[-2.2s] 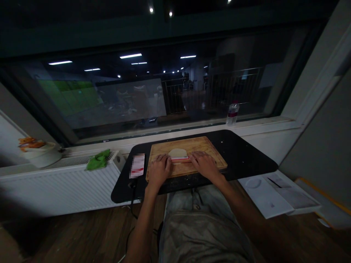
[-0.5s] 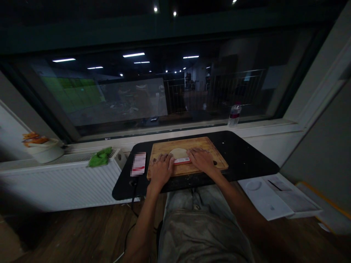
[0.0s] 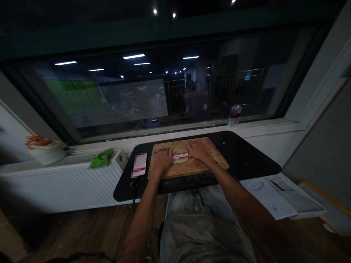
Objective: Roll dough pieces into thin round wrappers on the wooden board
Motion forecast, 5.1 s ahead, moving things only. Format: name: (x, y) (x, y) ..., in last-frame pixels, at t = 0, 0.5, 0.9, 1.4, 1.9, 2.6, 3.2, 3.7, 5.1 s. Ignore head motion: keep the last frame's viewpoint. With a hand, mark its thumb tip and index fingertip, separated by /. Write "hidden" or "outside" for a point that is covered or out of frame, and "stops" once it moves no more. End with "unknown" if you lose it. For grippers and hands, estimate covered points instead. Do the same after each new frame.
wooden rolling pin with red and white label: (180, 156) (180, 154) (180, 154) (181, 157) (180, 160) (180, 156) (181, 158) (180, 157) (183, 147)
left hand: (172, 151)/(172, 150) (172, 150)/(171, 148) (171, 152)/(171, 152) (172, 154)/(171, 157) (172, 157)/(171, 158) (173, 154)/(171, 155) (173, 153)/(170, 153) (173, 153)/(171, 153) (174, 156)/(164, 145)
right hand: (186, 144)/(188, 147) (186, 142)/(187, 142) (186, 145)/(188, 148) (188, 149)/(189, 151) (190, 152)/(191, 154) (185, 145)/(186, 148) (190, 149)/(191, 151) (186, 146)/(187, 148) (193, 141)/(200, 143)

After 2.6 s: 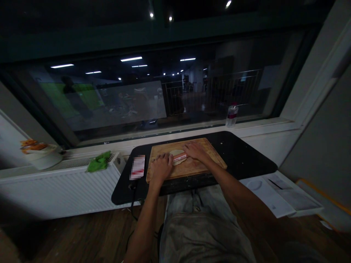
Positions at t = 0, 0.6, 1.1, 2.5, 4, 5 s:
wooden rolling pin with red and white label: (178, 158) (180, 159) (179, 158) (182, 148) (181, 146) (179, 157)
left hand: (171, 156)/(169, 156) (172, 155)/(169, 154) (172, 155)/(170, 154) (172, 157)/(162, 147) (175, 151)/(177, 153) (169, 154)/(169, 153)
right hand: (184, 146)/(185, 149) (188, 150)/(189, 152) (184, 147)/(185, 149) (191, 142)/(198, 144) (198, 138)/(198, 146) (192, 148)/(194, 151)

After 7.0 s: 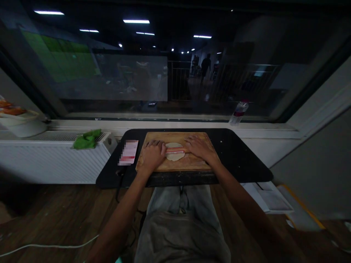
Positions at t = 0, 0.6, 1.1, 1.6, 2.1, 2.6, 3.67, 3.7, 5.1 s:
right hand: (187, 143)/(183, 141) (184, 146)/(181, 142) (184, 144)/(180, 142) (185, 146)/(180, 143) (185, 148)/(183, 146) (185, 145)/(186, 147) (186, 141)/(185, 141) (186, 142)/(185, 142) (185, 154)/(190, 152)

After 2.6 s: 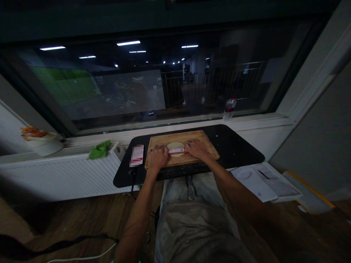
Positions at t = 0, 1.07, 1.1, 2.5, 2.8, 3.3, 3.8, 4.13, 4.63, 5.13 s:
right hand: (186, 144)/(187, 146) (186, 140)/(185, 141) (186, 141)/(185, 142) (186, 151)/(190, 149) (186, 153)/(189, 149) (185, 150)/(190, 149) (186, 142)/(189, 142) (185, 142)/(186, 142) (185, 139)/(185, 139) (188, 142)/(185, 141)

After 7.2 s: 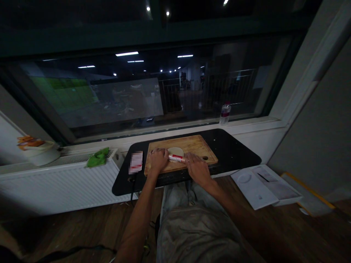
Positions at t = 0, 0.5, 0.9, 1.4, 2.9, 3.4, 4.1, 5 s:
left hand: (166, 150)/(166, 154) (165, 150)/(165, 154) (165, 150)/(164, 154) (164, 150)/(162, 155) (174, 165)/(166, 158) (168, 157)/(163, 155) (163, 152)/(163, 153) (165, 156)/(164, 155)
right hand: (187, 159)/(186, 153) (184, 150)/(186, 151) (183, 146)/(183, 148) stops

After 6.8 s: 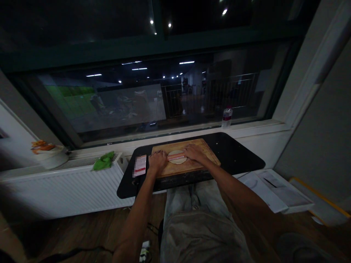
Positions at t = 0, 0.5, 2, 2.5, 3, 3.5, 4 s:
right hand: (184, 150)/(184, 152) (184, 151)/(184, 152) (184, 149)/(185, 151) (184, 149)/(185, 151) (186, 152)/(188, 155) (186, 159)/(188, 158) (186, 158)/(188, 157)

